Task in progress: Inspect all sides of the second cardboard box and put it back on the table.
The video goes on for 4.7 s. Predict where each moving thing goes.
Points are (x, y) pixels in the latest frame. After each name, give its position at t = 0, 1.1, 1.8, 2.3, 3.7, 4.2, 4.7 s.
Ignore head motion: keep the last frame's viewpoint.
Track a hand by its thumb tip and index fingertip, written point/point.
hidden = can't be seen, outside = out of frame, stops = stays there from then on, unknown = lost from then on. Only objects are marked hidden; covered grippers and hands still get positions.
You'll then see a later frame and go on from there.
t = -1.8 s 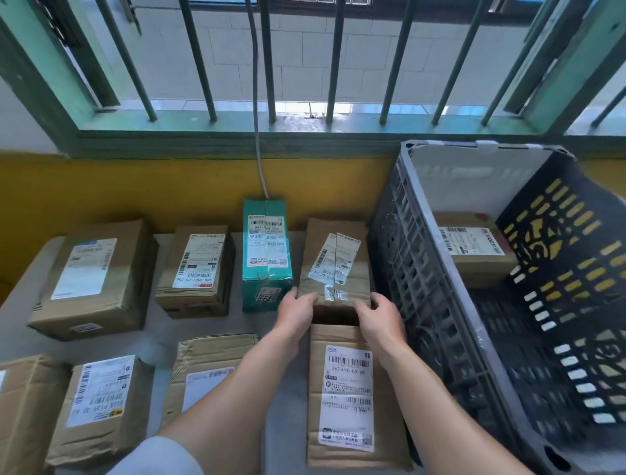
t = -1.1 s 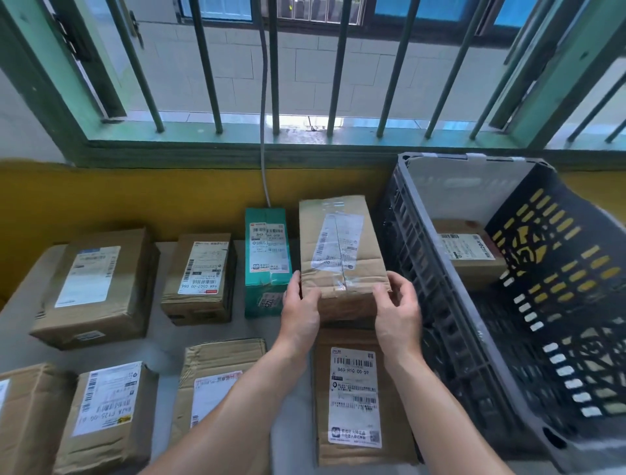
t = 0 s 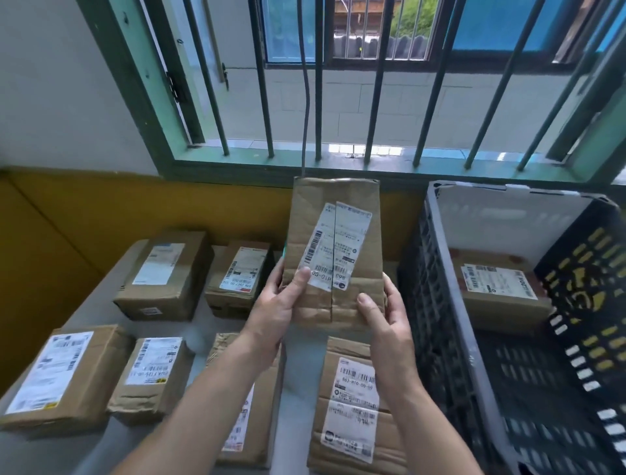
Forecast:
brown cardboard box with slanted label: (334, 251) (308, 264) (309, 283) (306, 285) (319, 242) (325, 241) (327, 244)
left hand: (313, 269)/(302, 256) (281, 243)/(279, 238) (285, 216)/(288, 224) (265, 198)/(295, 217) (285, 208)/(279, 188) (290, 199)/(286, 187) (284, 207)/(276, 191)
right hand: (358, 292)/(376, 268) (326, 242)/(342, 237) (322, 239)/(340, 227) (324, 234)/(339, 221) (339, 225)/(355, 199) (348, 217)/(352, 205) (365, 200)/(353, 202)

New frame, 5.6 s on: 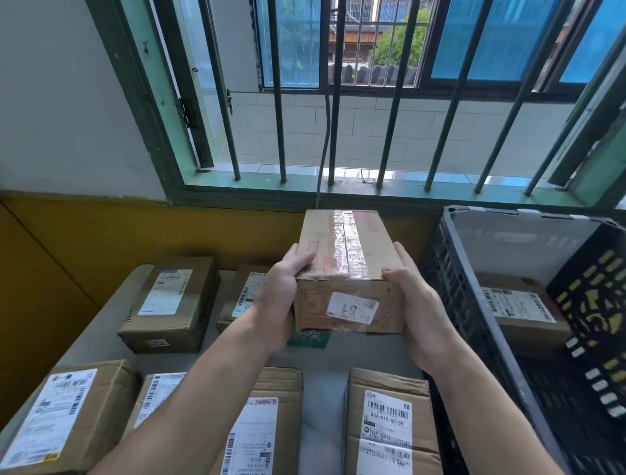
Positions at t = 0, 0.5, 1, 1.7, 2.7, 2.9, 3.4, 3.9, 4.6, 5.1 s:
brown cardboard box with slanted label: (347, 271) (342, 266) (347, 272) (353, 295) (354, 320) (350, 323) (344, 274) (349, 263) (360, 277) (356, 279)
left hand: (310, 250)/(329, 247) (313, 255)/(321, 255) (322, 246)/(310, 237) (326, 249)/(321, 249) (326, 227)/(321, 242) (308, 218)/(339, 247) (320, 235)/(306, 224) (312, 240)/(307, 245) (341, 249)/(361, 248) (325, 238)/(362, 247)
right hand: (383, 273)/(384, 237) (360, 285)/(373, 246) (361, 272)/(379, 238) (374, 253)/(380, 243) (380, 239)/(378, 236) (372, 248)/(377, 238) (384, 245)/(376, 236) (368, 249)/(381, 229) (373, 249)/(398, 220) (373, 249)/(394, 218)

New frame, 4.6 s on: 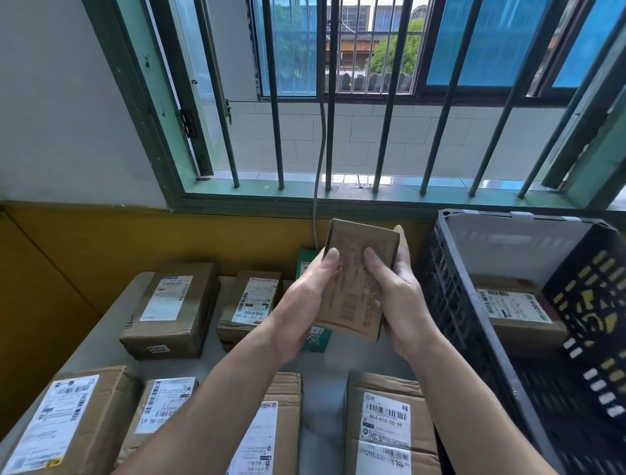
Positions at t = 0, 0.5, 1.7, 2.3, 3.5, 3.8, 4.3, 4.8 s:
brown cardboard box with slanted label: (355, 279) (351, 281) (347, 261) (351, 259) (345, 281) (344, 277) (351, 278) (358, 268)
left hand: (336, 252)/(356, 251) (320, 242)/(357, 250) (340, 265)/(346, 249) (335, 258)/(329, 241) (325, 244)/(343, 243) (312, 223)/(358, 238) (316, 217)/(368, 234) (338, 231)/(372, 247)
right hand: (367, 252)/(392, 223) (367, 251)/(387, 221) (354, 253)/(354, 236) (362, 253)/(354, 242) (354, 261)/(385, 237) (349, 267)/(366, 241) (361, 257)/(368, 238) (374, 247)/(360, 243)

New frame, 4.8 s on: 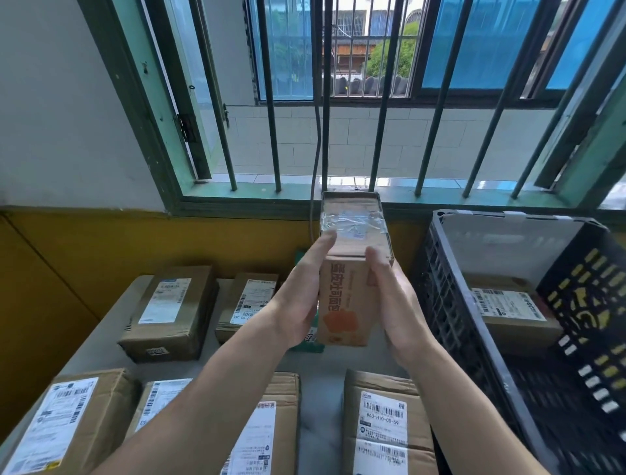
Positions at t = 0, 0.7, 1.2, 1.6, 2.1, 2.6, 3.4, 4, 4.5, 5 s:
brown cardboard box with slanted label: (352, 266) (353, 257) (348, 267) (341, 271) (346, 268) (351, 250) (348, 258) (370, 296) (378, 305) (374, 312)
left hand: (332, 230)/(366, 246) (347, 243)/(349, 242) (331, 239)/(350, 239) (304, 230)/(348, 243) (317, 234)/(343, 239) (324, 249)/(309, 243) (324, 272)/(312, 259) (343, 321)/(337, 305) (355, 331)/(355, 310) (349, 342)/(344, 321)
right hand: (367, 246)/(355, 242) (360, 256)/(354, 239) (364, 252)/(363, 233) (361, 247)/(359, 230) (359, 263)/(360, 243) (382, 254)/(374, 241) (387, 263)/(387, 261) (401, 308)/(412, 300) (403, 340)/(416, 330) (395, 351)/(402, 343)

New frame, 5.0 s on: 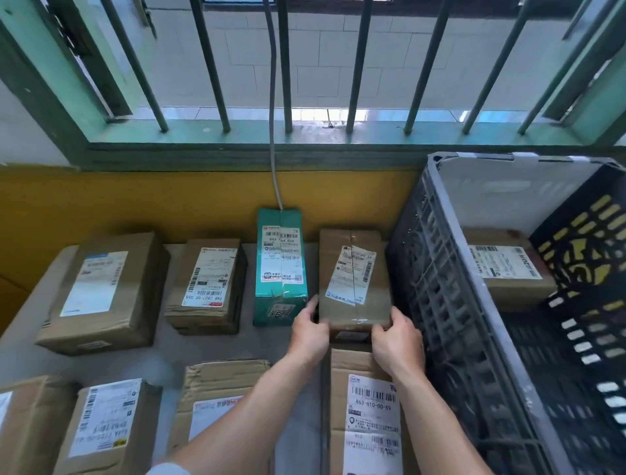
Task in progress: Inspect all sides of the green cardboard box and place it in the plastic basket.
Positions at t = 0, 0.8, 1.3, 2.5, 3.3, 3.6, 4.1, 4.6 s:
brown cardboard box with slanted label: (354, 282) (363, 293) stops
green cardboard box: (280, 265) (278, 266) (269, 281) (285, 284) (289, 299) (284, 293) (292, 287) (290, 299)
left hand: (327, 320)/(320, 293) (259, 272)/(253, 274) (253, 288)/(247, 288) (270, 313)/(264, 274) (269, 285)/(258, 267) (242, 256)/(241, 233) (262, 256)/(249, 236) (272, 266)/(251, 237)
right hand: (378, 325)/(385, 312) (296, 287)/(313, 273) (290, 297)/(285, 291) (297, 318)/(299, 280) (298, 300)/(309, 262) (292, 290)/(314, 244) (296, 274)/(300, 250) (302, 274)/(302, 249)

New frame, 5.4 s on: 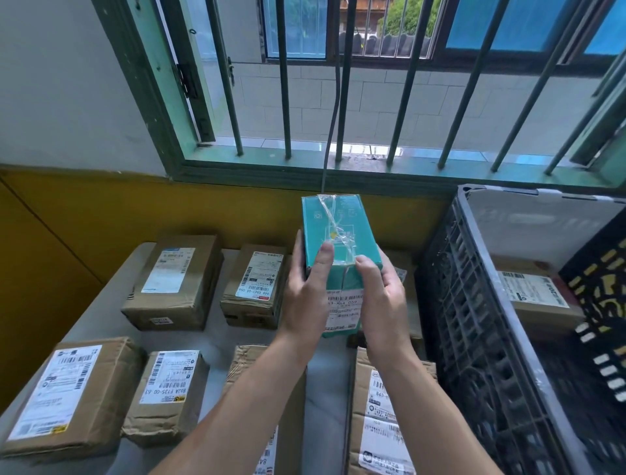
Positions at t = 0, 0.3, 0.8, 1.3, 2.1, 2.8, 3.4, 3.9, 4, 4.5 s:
left hand: (334, 246)/(312, 224) (339, 254)/(311, 225) (344, 244)/(320, 229) (330, 242)/(325, 233) (340, 247)/(323, 227) (353, 254)/(326, 228) (333, 245)/(324, 235) (338, 256)/(332, 239) (340, 260)/(332, 242) (332, 261)/(321, 240)
right hand: (358, 260)/(353, 240) (355, 257)/(357, 242) (349, 267)/(351, 245) (341, 271)/(349, 244) (349, 260)/(351, 241) (356, 254)/(349, 243) (362, 249)/(351, 246) (348, 259)/(351, 244) (352, 257)/(352, 244) (349, 264)/(347, 250)

